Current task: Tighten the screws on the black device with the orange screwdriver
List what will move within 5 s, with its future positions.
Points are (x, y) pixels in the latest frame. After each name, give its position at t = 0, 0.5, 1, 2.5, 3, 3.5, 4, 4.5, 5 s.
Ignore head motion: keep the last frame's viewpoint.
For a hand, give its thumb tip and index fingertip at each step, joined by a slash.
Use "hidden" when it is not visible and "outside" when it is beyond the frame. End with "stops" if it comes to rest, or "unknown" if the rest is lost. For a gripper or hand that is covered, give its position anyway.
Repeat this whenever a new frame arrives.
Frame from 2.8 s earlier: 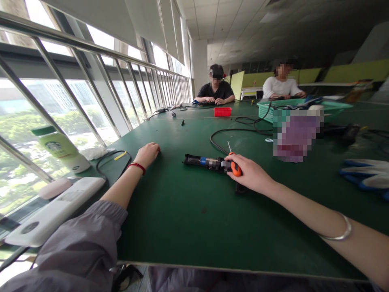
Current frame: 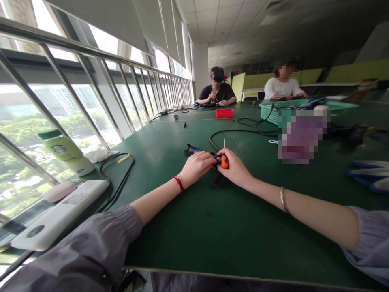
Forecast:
orange and black screwdriver: (225, 159) (224, 159) (225, 158) (242, 138) (245, 135) (238, 133) (229, 133) (242, 137) (236, 137)
black corded device with blue band: (207, 156) (206, 155) (207, 155) (208, 161) (209, 161) (209, 161) (211, 161) stops
left hand: (216, 163)/(216, 163) (215, 162)/(217, 162) (214, 162)/(214, 154) (219, 165)/(212, 159) (219, 164)/(212, 159) (219, 165)/(212, 160) stops
right hand: (219, 166)/(218, 157) (220, 166)/(218, 157) (219, 163)/(218, 155) (243, 124)/(248, 135) (244, 121)/(248, 132) (234, 125)/(239, 120) (226, 126)/(227, 123) (245, 131)/(249, 132) (241, 135)/(241, 135)

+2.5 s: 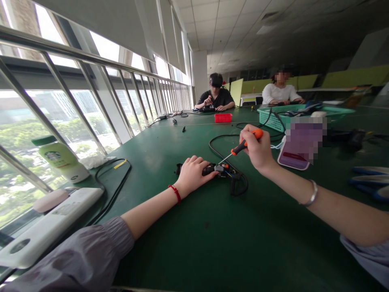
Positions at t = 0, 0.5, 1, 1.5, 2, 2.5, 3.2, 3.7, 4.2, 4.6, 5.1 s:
orange and black screwdriver: (241, 147) (243, 144) (236, 142) (227, 142) (240, 146) (234, 147) (238, 148) (237, 147) stops
right hand: (241, 133)/(246, 144) (242, 129)/(246, 141) (232, 134)/(237, 129) (223, 136)/(225, 131) (244, 141)/(247, 141) (239, 145)/(240, 144) (231, 136)/(239, 142) (230, 140)/(233, 139) (230, 143)/(230, 137) (230, 144)/(228, 137) (231, 136)/(230, 135)

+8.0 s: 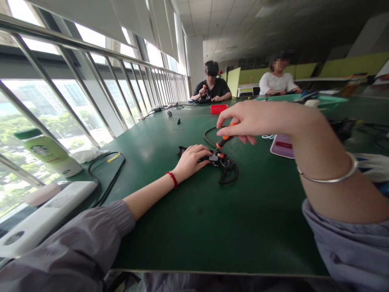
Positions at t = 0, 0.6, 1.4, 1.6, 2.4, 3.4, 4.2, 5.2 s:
orange and black screwdriver: (226, 138) (222, 133) (221, 127) (222, 122) (227, 116) (229, 119) (233, 118) (229, 119)
black corded device with blue band: (206, 157) (209, 156) (208, 154) (208, 152) (212, 140) stops
left hand: (211, 161)/(213, 157) (196, 109)/(200, 114) (202, 151)/(202, 151) (203, 149)/(203, 149) (207, 140)/(205, 139) stops
right hand: (219, 137)/(221, 134) (215, 132)/(222, 129) (206, 113)/(220, 120) (216, 111)/(215, 111) (224, 101)/(228, 108) (221, 108)/(229, 108) (229, 104)/(235, 108) (225, 111)/(230, 110)

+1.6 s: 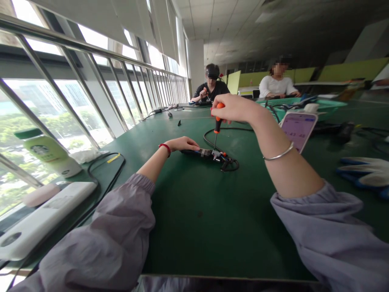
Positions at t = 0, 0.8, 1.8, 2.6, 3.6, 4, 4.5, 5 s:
orange and black screwdriver: (218, 125) (223, 119) (225, 122) (228, 121) (225, 122) (226, 121) (228, 124) (226, 121)
black corded device with blue band: (204, 153) (209, 142) stops
left hand: (200, 150)/(200, 150) (204, 141)/(203, 141) stops
right hand: (212, 115)/(211, 114) (220, 105)/(224, 111) (217, 111)/(225, 111) (225, 108)/(231, 112) (221, 114)/(226, 114) (222, 109)/(227, 112) (224, 112)/(229, 112) (223, 115)/(226, 110)

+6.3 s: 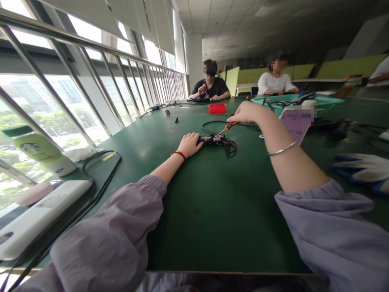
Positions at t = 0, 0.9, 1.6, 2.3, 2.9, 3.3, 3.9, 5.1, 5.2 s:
orange and black screwdriver: hidden (238, 126) (237, 125) (237, 124) (232, 121) (233, 120) (232, 120) (177, 210) (178, 209)
black corded device with blue band: (207, 140) (206, 140) (206, 141) (206, 140) (205, 141) (206, 140) (206, 141) (197, 145) (188, 145)
left hand: (203, 142)/(201, 139) (203, 142)/(201, 139) (203, 143)/(200, 139) (203, 143)/(200, 139) (202, 143)/(200, 139) (203, 142)/(200, 139) (203, 143)/(200, 139) (199, 148)/(195, 142) (191, 149)/(187, 145)

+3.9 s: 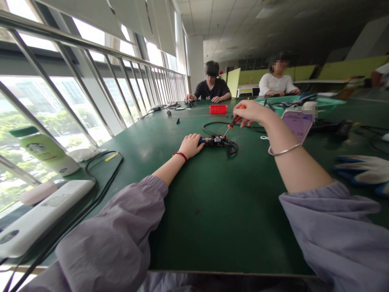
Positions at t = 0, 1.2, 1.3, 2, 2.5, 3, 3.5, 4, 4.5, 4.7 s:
orange and black screwdriver: (234, 122) (180, 210) (180, 210) (179, 211) (179, 199) (216, 145) (217, 140) (219, 148) stops
black corded device with blue band: (207, 142) (199, 146) (189, 146) (137, 138) (138, 138) (150, 135) (188, 129) (199, 146) stops
left hand: (204, 144)/(202, 140) (200, 149)/(196, 143) (193, 150)/(188, 146) (143, 143)/(135, 137) (143, 141)/(137, 136) (151, 137)/(154, 129) (191, 135)/(188, 127) (177, 137)/(178, 136) (161, 155)/(165, 157) (174, 161)/(180, 161)
right hand: (230, 113)/(232, 116) (175, 228)/(180, 231) (175, 226)/(179, 228) (172, 222)/(176, 208) (173, 208)/(174, 197) (215, 154)/(210, 146) (218, 152)/(210, 145) (217, 159)/(214, 146) stops

